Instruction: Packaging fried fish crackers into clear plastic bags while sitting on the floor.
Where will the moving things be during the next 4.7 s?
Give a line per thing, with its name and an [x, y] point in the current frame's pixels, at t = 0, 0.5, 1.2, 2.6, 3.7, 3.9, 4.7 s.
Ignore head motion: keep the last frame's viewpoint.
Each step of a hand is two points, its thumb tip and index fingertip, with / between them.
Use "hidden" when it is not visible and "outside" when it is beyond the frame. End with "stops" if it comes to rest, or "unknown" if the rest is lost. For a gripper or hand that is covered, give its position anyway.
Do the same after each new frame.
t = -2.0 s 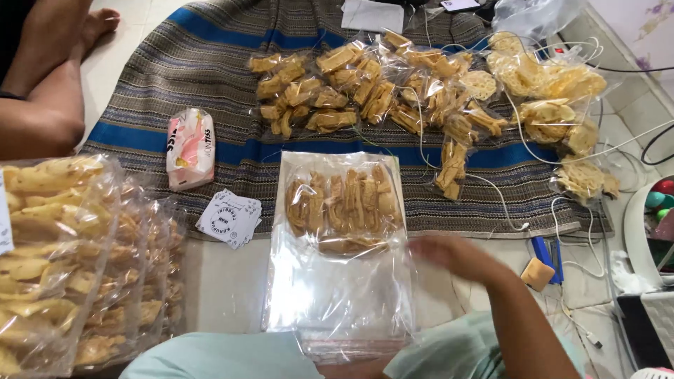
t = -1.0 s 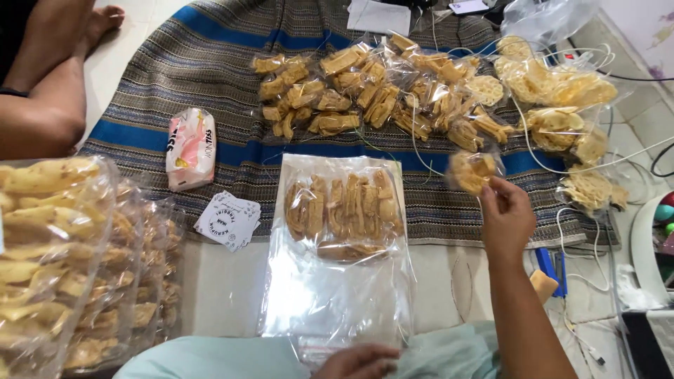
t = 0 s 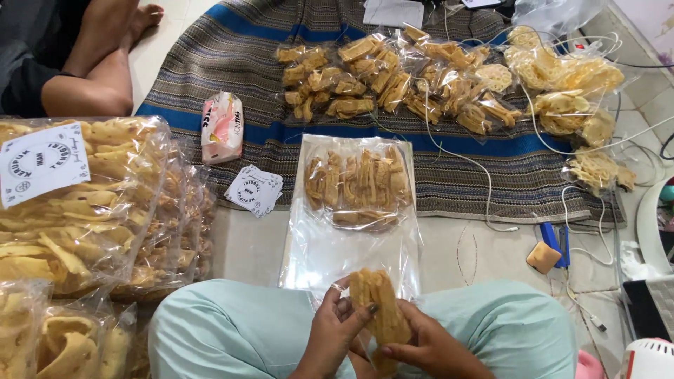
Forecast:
small packet of fish crackers: [379, 314] [371, 328] [366, 321] [361, 331] [332, 239] [332, 242] [326, 244]
left hand: [370, 311]/[356, 280] [360, 306]/[352, 281] [323, 313]/[337, 276] [338, 271]/[331, 265] [352, 287]/[345, 255] [310, 234]/[314, 232] [330, 237]/[304, 231]
right hand: [385, 354]/[380, 313] [385, 364]/[382, 313] [392, 339]/[368, 323] [372, 328]/[368, 306] [326, 270]/[341, 233] [332, 280]/[346, 245] [360, 246]/[364, 236]

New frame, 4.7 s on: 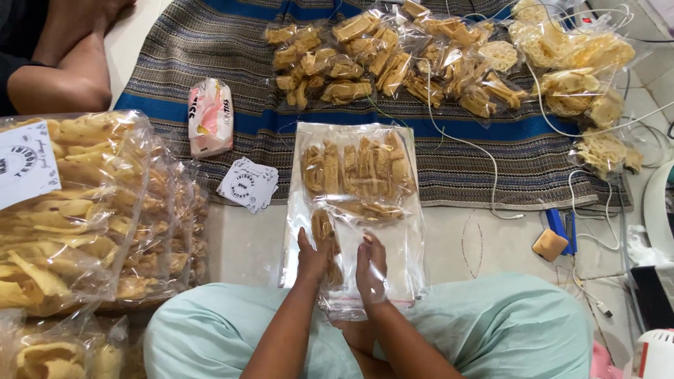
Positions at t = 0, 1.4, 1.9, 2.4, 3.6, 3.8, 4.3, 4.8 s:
small packet of fish crackers: [325, 242] [324, 237] [316, 232] stops
left hand: [329, 236]/[301, 229] [318, 233]/[309, 227] [320, 230]/[300, 214] [321, 230]/[300, 216] [329, 230]/[306, 212] stops
right hand: [361, 245]/[365, 234] [329, 276]/[334, 245] [361, 251]/[371, 220] [363, 236]/[373, 221] [386, 221]/[413, 210] [389, 215]/[396, 214] [390, 219]/[413, 212] [369, 237]/[388, 213]

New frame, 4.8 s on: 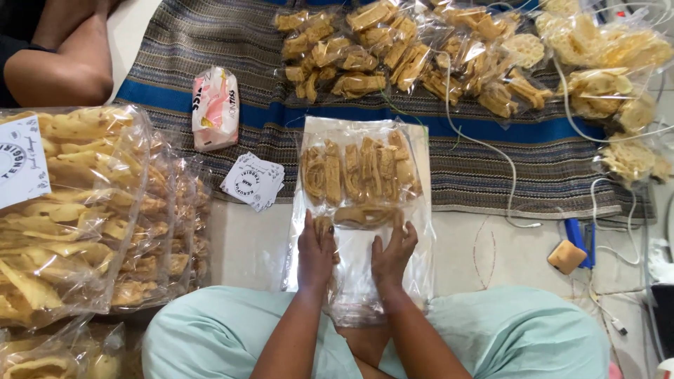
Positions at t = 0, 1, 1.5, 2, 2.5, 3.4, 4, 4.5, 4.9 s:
small packet of fish crackers: [359, 60] [359, 60] [346, 74] [348, 109] [365, 293] [400, 316] [454, 266] [431, 225] [394, 335]
large clear plastic bag of cracker packets: [361, 216] [356, 225] [356, 225] [356, 225] [356, 225] [356, 225] [354, 229] [357, 224] [360, 222]
right hand: [376, 239]/[396, 215] [403, 162]/[400, 155] [358, 106]/[354, 102] [420, 152]/[420, 141] [438, 278]/[429, 271] [426, 289]/[415, 269] [470, 269]/[466, 253] [447, 243]/[444, 233] [414, 322]/[407, 303]

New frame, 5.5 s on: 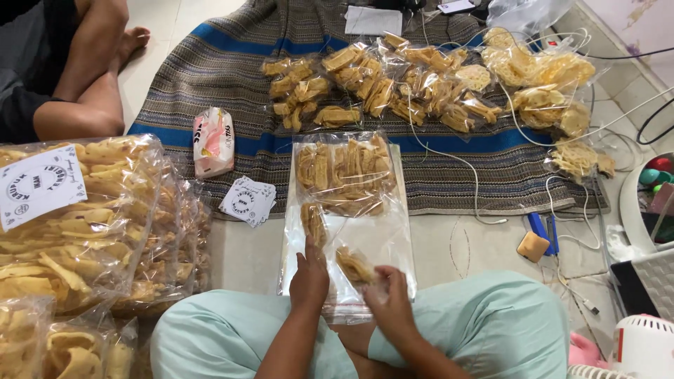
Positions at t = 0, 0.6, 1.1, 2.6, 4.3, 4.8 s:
small packet of fish crackers: [356, 267] [336, 234] [336, 234] [326, 228] stops
small packet of fish crackers: [337, 116] [337, 116] [337, 116] [337, 116] [337, 116] [365, 97]
left hand: [322, 260]/[309, 237] [325, 270]/[320, 240] [323, 250]/[298, 226] [335, 246]/[297, 221] unknown
right hand: [365, 294]/[377, 269] [339, 273]/[350, 248] [334, 286]/[353, 244] [323, 274]/[334, 238] [368, 135]/[368, 133] [386, 110]/[387, 105]

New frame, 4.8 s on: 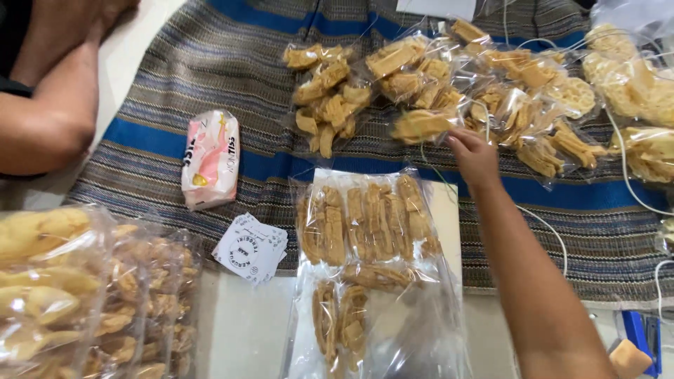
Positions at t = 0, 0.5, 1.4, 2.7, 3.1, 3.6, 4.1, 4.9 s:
small packet of fish crackers: [425, 125] [536, 289] outside outside outside [397, 371] [390, 362] [388, 362]
right hand: [448, 141]/[450, 131] [601, 344]/[584, 309] outside outside outside outside outside/[405, 349] [388, 375]/[396, 333]

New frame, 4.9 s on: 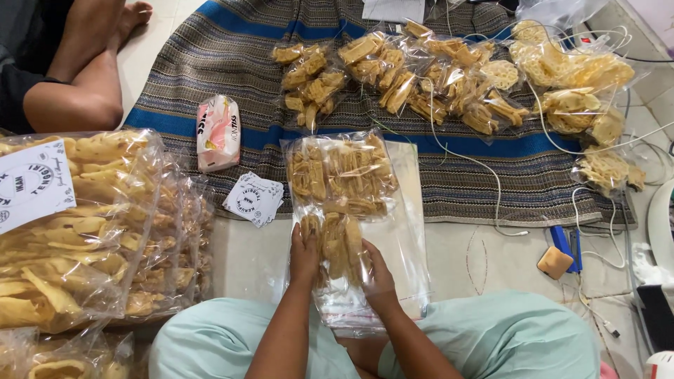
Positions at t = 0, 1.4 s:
left hand: [313, 237]/[299, 225] [342, 246]/[315, 218]
right hand: [357, 267]/[363, 241] [340, 275]/[366, 235]

